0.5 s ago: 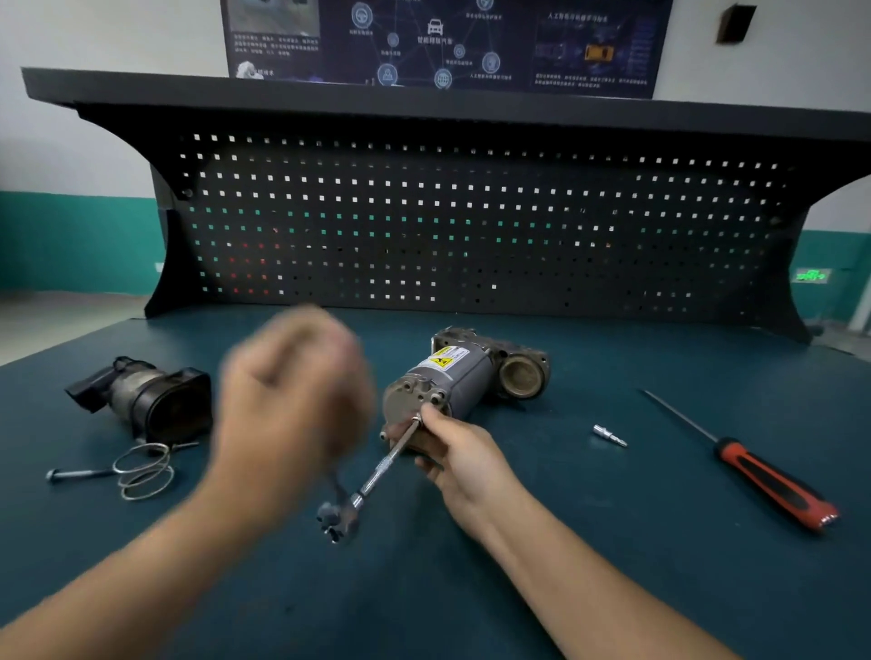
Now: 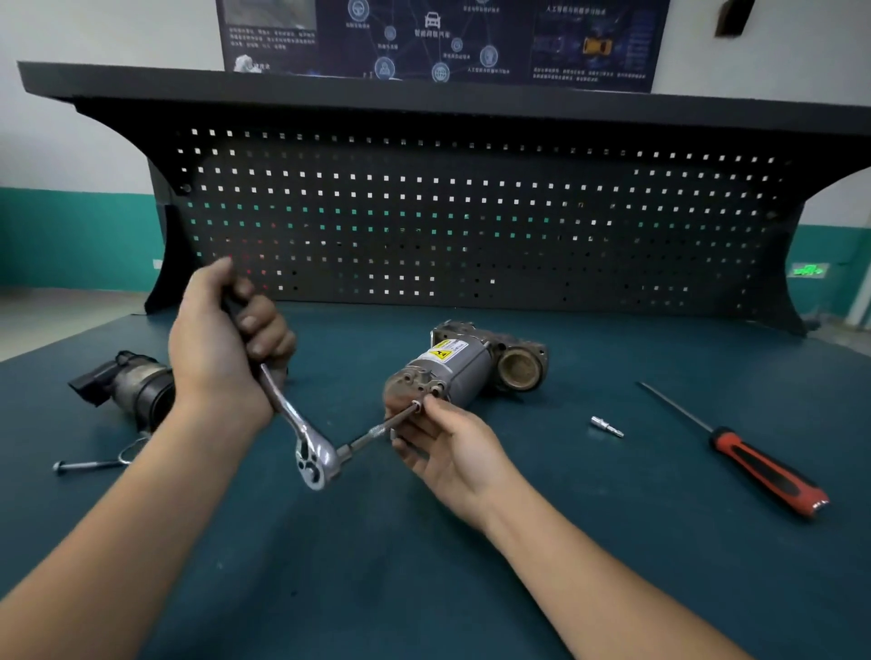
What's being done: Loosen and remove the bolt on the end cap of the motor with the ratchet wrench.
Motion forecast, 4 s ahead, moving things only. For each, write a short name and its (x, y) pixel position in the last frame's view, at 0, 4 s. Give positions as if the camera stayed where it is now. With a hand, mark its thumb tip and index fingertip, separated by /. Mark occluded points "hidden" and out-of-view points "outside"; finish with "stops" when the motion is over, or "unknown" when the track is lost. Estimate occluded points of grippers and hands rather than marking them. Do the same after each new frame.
ratchet wrench with extension bar: (310, 449) (370, 472)
left hand: (235, 259)/(243, 299) (332, 439)/(388, 460)
right hand: (418, 400)/(394, 396) (399, 394)/(394, 404)

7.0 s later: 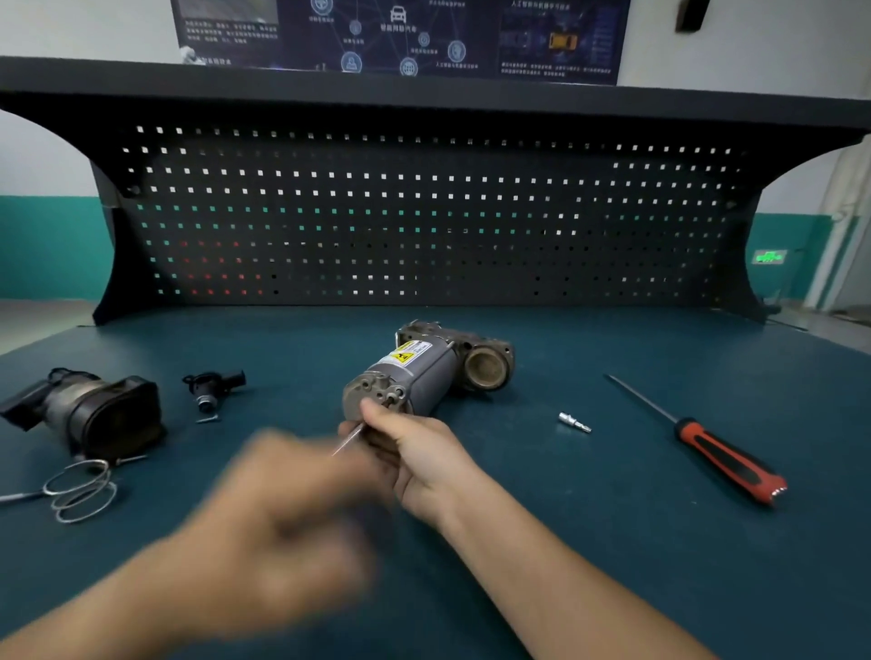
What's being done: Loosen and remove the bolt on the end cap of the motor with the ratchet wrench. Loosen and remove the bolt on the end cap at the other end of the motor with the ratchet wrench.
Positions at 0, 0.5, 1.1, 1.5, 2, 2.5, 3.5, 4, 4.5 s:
ratchet wrench with extension bar: hidden (248, 482) (238, 451) (327, 460) hidden hidden hidden hidden hidden
right hand: (351, 408)/(348, 420) (357, 407)/(345, 419) (358, 401)/(351, 413) (365, 398)/(354, 413) (369, 393)/(349, 405) unknown

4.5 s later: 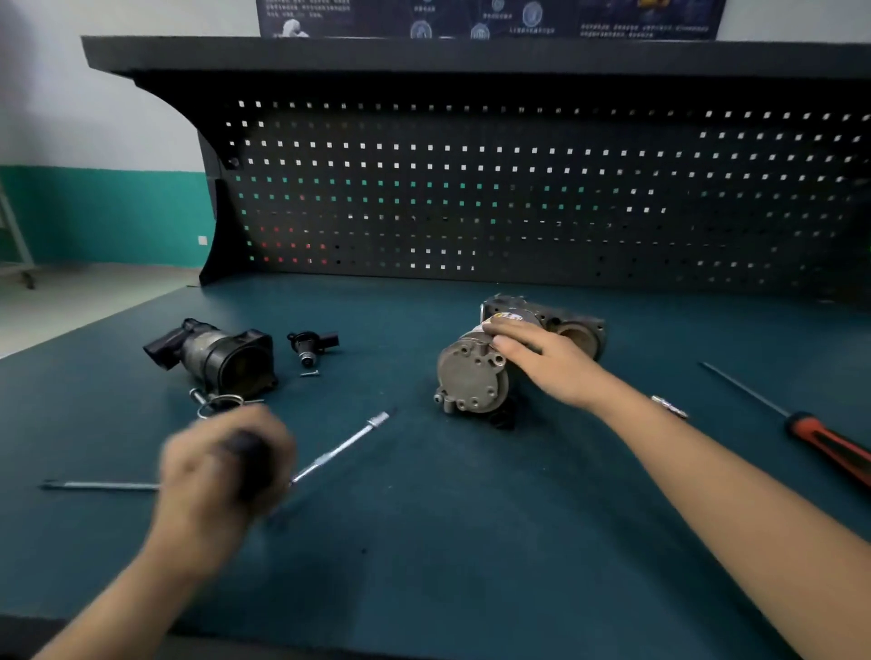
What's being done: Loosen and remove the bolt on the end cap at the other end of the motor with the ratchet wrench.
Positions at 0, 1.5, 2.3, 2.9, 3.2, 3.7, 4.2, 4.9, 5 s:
long steel bolt: (116, 486) (115, 460) (161, 457) (160, 486) (212, 434) (240, 390) (227, 408) (206, 422) (206, 422)
coil spring: (222, 407) (222, 407) (222, 407) (222, 407) (234, 404) (270, 382) (274, 377) (267, 389) (269, 390)
black cylindrical housing with connector: (215, 359) (215, 359) (215, 359) (215, 359) (215, 359) (221, 342) stops

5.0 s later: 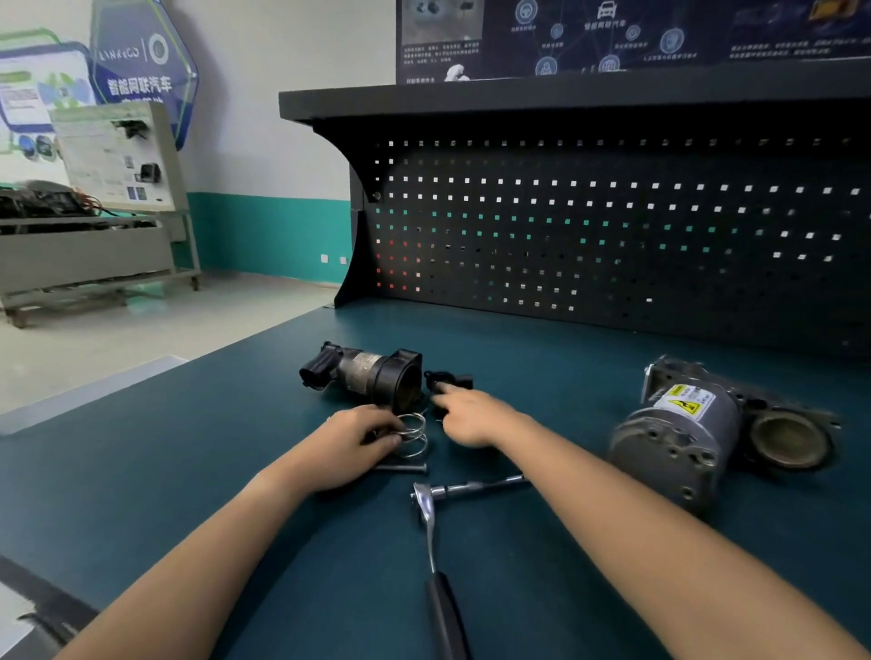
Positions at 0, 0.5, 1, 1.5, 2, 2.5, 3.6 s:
grey motor with yellow label: (708, 427) (708, 427) (708, 427) (708, 427) (687, 429) (706, 431) (712, 429)
left hand: (399, 431)/(406, 424) (378, 470)/(376, 453) (342, 407)/(344, 405) (335, 440)/(333, 431) (628, 451)/(604, 378) (686, 446)/(621, 422) (707, 468)/(687, 407)
right hand: (447, 411)/(427, 389) (457, 418)/(418, 403) (477, 417)/(450, 375) (653, 412)/(630, 386) (759, 441)/(800, 410) (781, 429)/(800, 432) (688, 314)/(693, 307)

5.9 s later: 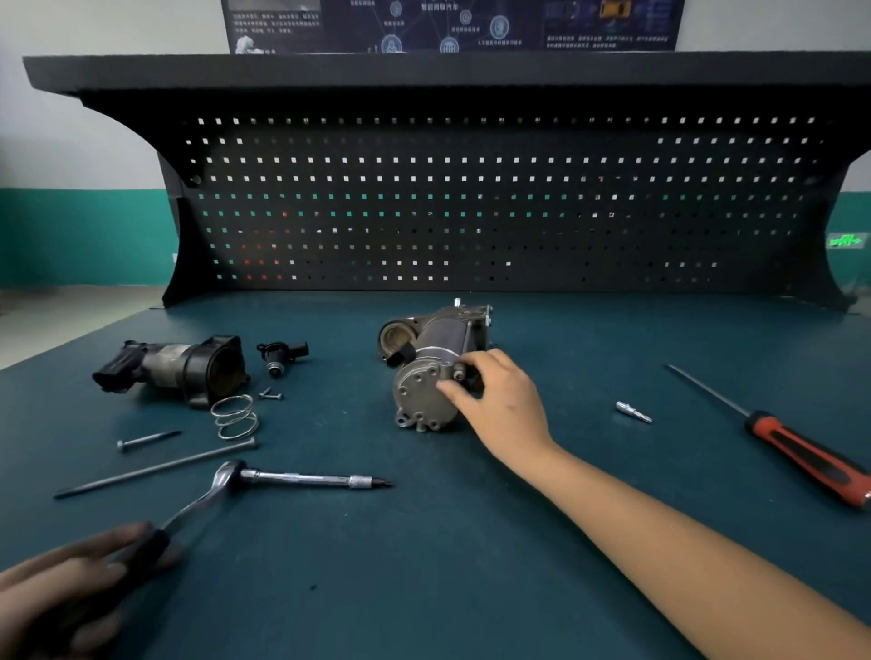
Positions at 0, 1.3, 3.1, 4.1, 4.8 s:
ratchet wrench with extension bar: hidden (439, 522) (400, 490) (390, 485) (394, 504)

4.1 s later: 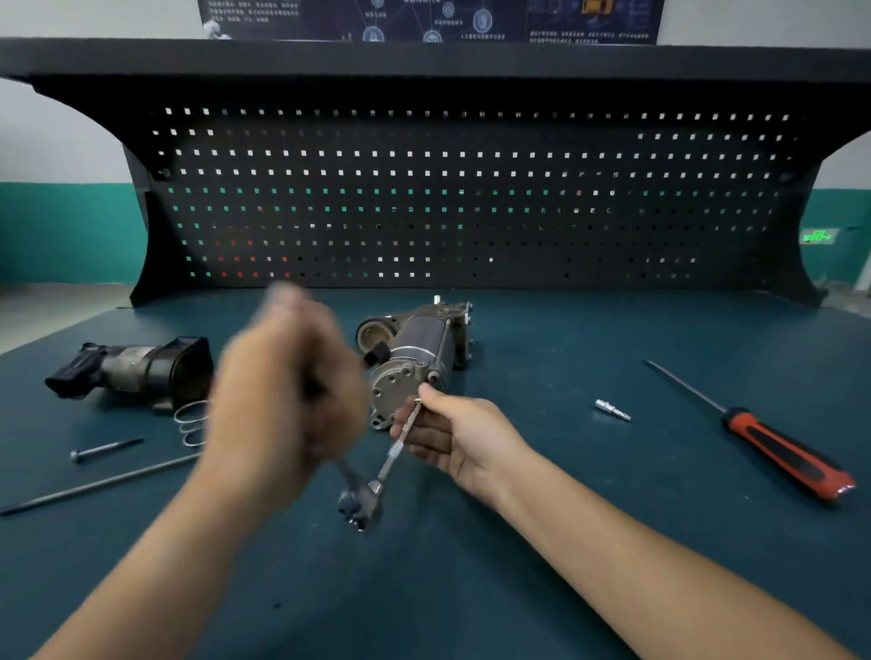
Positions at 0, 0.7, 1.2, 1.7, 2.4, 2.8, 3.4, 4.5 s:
ratchet wrench with extension bar: (357, 495) (362, 515) (335, 480) (385, 462) (334, 476) (370, 474) (366, 488) (422, 408)
left hand: (327, 288)/(327, 396) (558, 563)/(516, 559) (182, 310)/(263, 324) (303, 270)/(367, 289) (230, 289)/(297, 334) (314, 258)/(370, 341) (294, 294)/(356, 361) (426, 392)/(451, 422)

